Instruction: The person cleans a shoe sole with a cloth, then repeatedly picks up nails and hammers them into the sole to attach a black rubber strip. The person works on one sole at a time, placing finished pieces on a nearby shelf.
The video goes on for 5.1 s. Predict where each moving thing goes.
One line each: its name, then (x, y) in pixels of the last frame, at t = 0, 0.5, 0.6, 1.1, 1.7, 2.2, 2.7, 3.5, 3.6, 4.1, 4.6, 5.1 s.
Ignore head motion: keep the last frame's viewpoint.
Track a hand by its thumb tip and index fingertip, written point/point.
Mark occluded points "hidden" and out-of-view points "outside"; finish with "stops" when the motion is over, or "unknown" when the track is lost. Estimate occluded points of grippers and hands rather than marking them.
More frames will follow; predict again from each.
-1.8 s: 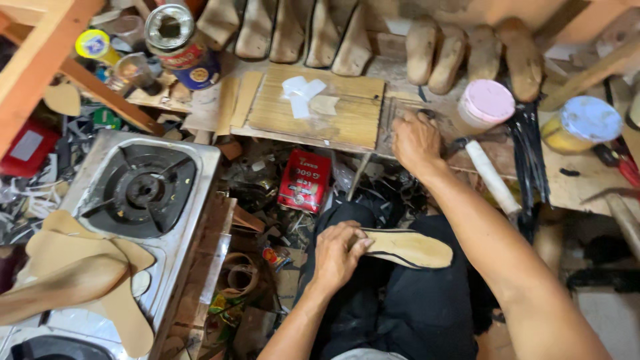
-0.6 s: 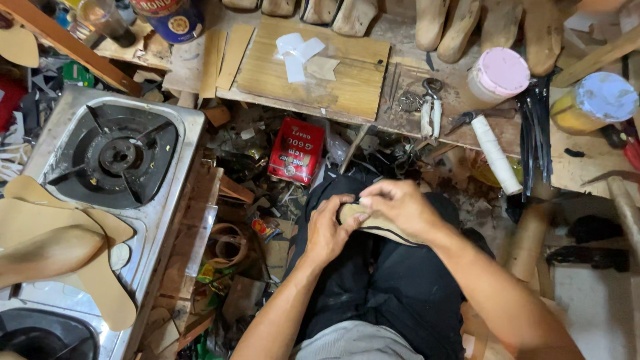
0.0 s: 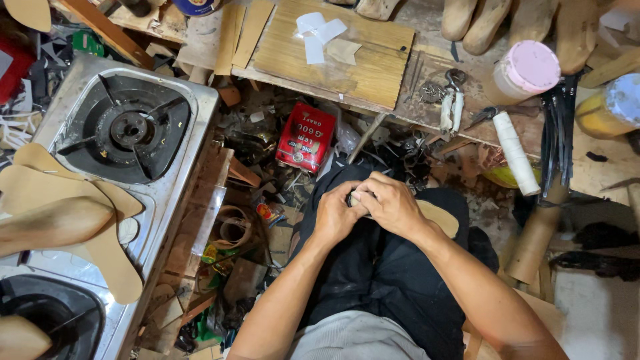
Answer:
wooden shoe last with black-edged insole attached: (416, 214) (417, 215) (416, 215) (414, 214) (406, 214) (412, 216) (407, 215) (417, 225) (417, 225) (420, 228) (407, 271) (399, 271)
hammer with white-wrapped handle: (512, 148) (512, 148) (512, 148) (512, 148) (509, 137) (402, 231) (414, 240) (407, 270) (415, 258) (441, 321) hidden hidden
left hand: (371, 204)/(364, 187) (369, 205)/(363, 187) (369, 204)/(363, 187) (359, 201)/(361, 187) (375, 202)/(363, 186) (372, 206)/(364, 189) (371, 206)/(365, 192) (379, 230)/(373, 206) (380, 230)/(374, 206) (383, 227)/(379, 214) (390, 285)/(393, 248) (402, 269)/(405, 246)
right hand: (357, 194)/(361, 192) (355, 194)/(361, 193) (354, 194)/(360, 192) (351, 198)/(359, 197) (506, 150)/(525, 133) (398, 245)/(401, 223) (400, 247)/(407, 222) (402, 277)/(413, 253) (411, 277)/(426, 254) (443, 338)/(449, 317) (418, 280)/(438, 247) (403, 281)/(420, 243)

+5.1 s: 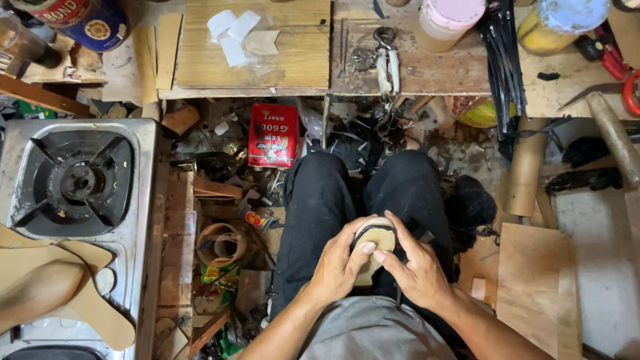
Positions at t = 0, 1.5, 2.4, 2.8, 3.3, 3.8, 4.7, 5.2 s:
wooden shoe last with black-edged insole attached: (372, 245) (358, 229) (375, 231) (376, 230) (376, 232) (374, 231) (375, 224) (395, 218)
hammer with white-wrapped handle: hidden (438, 281) (438, 281) (432, 281) (424, 226) (429, 230) (461, 64) (472, 88)
left hand: (371, 243)/(371, 219) (353, 195)/(352, 183) (385, 203)/(387, 198) (382, 200)/(386, 198) (382, 206)/(384, 199) (388, 212)/(380, 187) (375, 227)/(359, 189) (377, 243)/(361, 200)
right hand: (379, 253)/(388, 212) (390, 79)/(385, 80) (391, 201)/(395, 198) (424, 294)/(421, 257) (419, 238)/(424, 219) (420, 239)/(421, 227) (439, 98)/(446, 77) (398, 194)/(421, 152)

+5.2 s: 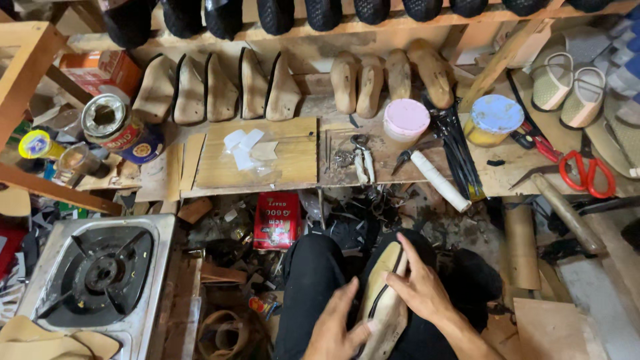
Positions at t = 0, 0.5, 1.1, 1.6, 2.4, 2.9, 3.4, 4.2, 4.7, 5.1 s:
wooden shoe last with black-edged insole attached: (384, 298) (379, 285) (353, 223) (315, 91) stops
wooden shoe last: (344, 82) (344, 82) (344, 82) (344, 82) (344, 82) (344, 82) (344, 82) (345, 81) (345, 95) (360, 264)
left hand: (371, 326)/(352, 282) (366, 323)/(360, 282) (344, 242)/(334, 215) (315, 93)/(302, 83) (333, 114)/(332, 112) (342, 126)/(339, 122) (349, 128)/(344, 131) (354, 99)/(338, 97) (326, 106)/(326, 106) (316, 255)/(325, 250)
right hand: (385, 274)/(402, 234) (375, 264)/(397, 231) (411, 272)/(418, 252) (401, 281)/(403, 270) (402, 283)/(403, 277) (403, 274)/(406, 268) (404, 273)/(405, 267) (396, 274)/(395, 269) (387, 269)/(388, 262) (441, 250)/(443, 241)

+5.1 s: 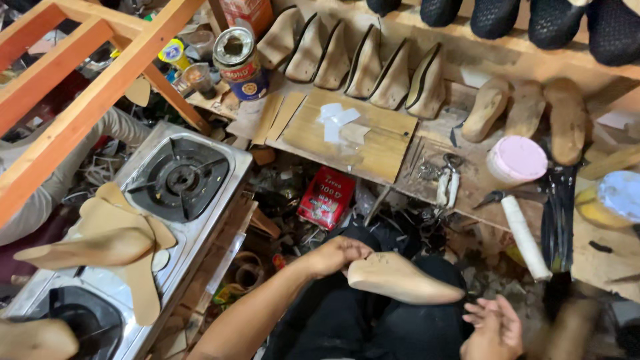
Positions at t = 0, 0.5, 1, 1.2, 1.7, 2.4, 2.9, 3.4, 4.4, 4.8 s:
wooden shoe last: (400, 279) (405, 290) (400, 288) (403, 289) (410, 289) (410, 298) (393, 289) (392, 289) (371, 295) (380, 292)
tan insole with black edging: hidden hidden outside outside outside outside (421, 308) (396, 293) (386, 316) (396, 314)
left hand: (364, 252)/(373, 251) (368, 300)/(389, 274) (364, 295)/(387, 266) (367, 297)/(392, 267) (369, 290)/(392, 261) (369, 298)/(390, 269) (355, 293)/(358, 260) (356, 293)/(360, 256) (325, 290)/(332, 274) (336, 286)/(342, 271)
right hand: (490, 306)/(496, 298) (491, 356)/(492, 346) outside outside outside outside (387, 307)/(387, 290) (367, 296)/(370, 281) (419, 333)/(432, 308) (433, 326)/(441, 308)

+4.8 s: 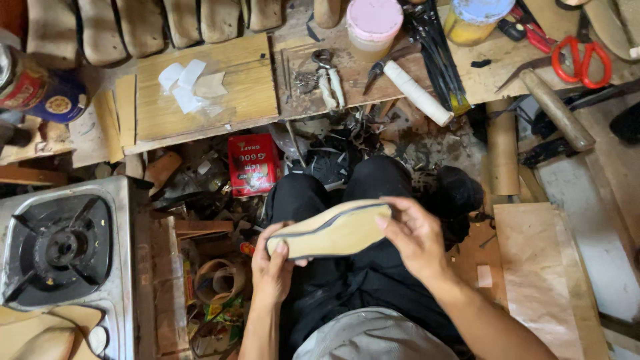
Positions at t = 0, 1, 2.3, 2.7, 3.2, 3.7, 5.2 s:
hammer with white-wrapped handle: (412, 90) (412, 90) (412, 90) (412, 90) (412, 90) (412, 90) (354, 175)
wooden shoe last: (326, 220) (331, 202) (332, 201) (326, 205) (329, 205) stops
tan insole with black edging: (330, 235) (320, 208) (305, 213) (302, 215) (302, 213) (302, 214) (309, 212)
left hand: (283, 242)/(283, 224) (304, 213)/(285, 198) (304, 212)/(291, 202) stops
right hand: (380, 218)/(380, 199) (340, 229)/(336, 209) (301, 67)/(302, 66) (311, 184)/(308, 177) (302, 196)/(307, 195) (303, 197)/(306, 196) (371, 183)/(379, 161)

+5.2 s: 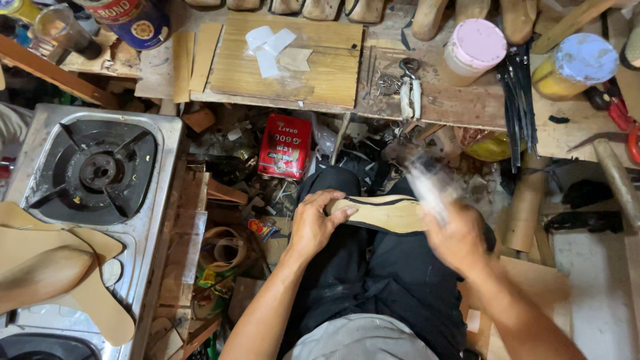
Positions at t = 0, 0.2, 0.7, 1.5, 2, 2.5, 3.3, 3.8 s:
hammer with white-wrapped handle: (428, 192) (395, 226) (403, 231) (429, 266) (488, 320) stops
wooden shoe last: (382, 210) (382, 212) (380, 212) (382, 209) (392, 224) (392, 255) (379, 267) (357, 253)
tan insole with black edging: (383, 215) (383, 216) (380, 216) (383, 214) (392, 234) (397, 263) (380, 268) (355, 254)
left hand: (352, 211)/(342, 196) (353, 212)/(342, 197) (352, 211)/(342, 196) (350, 210)/(338, 191) (343, 229)/(341, 216) (367, 283)/(365, 249) (375, 245)/(376, 228) (345, 215)/(349, 206)
right hand: (425, 203)/(438, 185) (393, 245)/(394, 220) (395, 239)/(398, 212) (437, 292)/(432, 267) (438, 274)/(450, 245) (415, 250)/(415, 225) (401, 249)/(397, 230) (413, 95)/(415, 87)

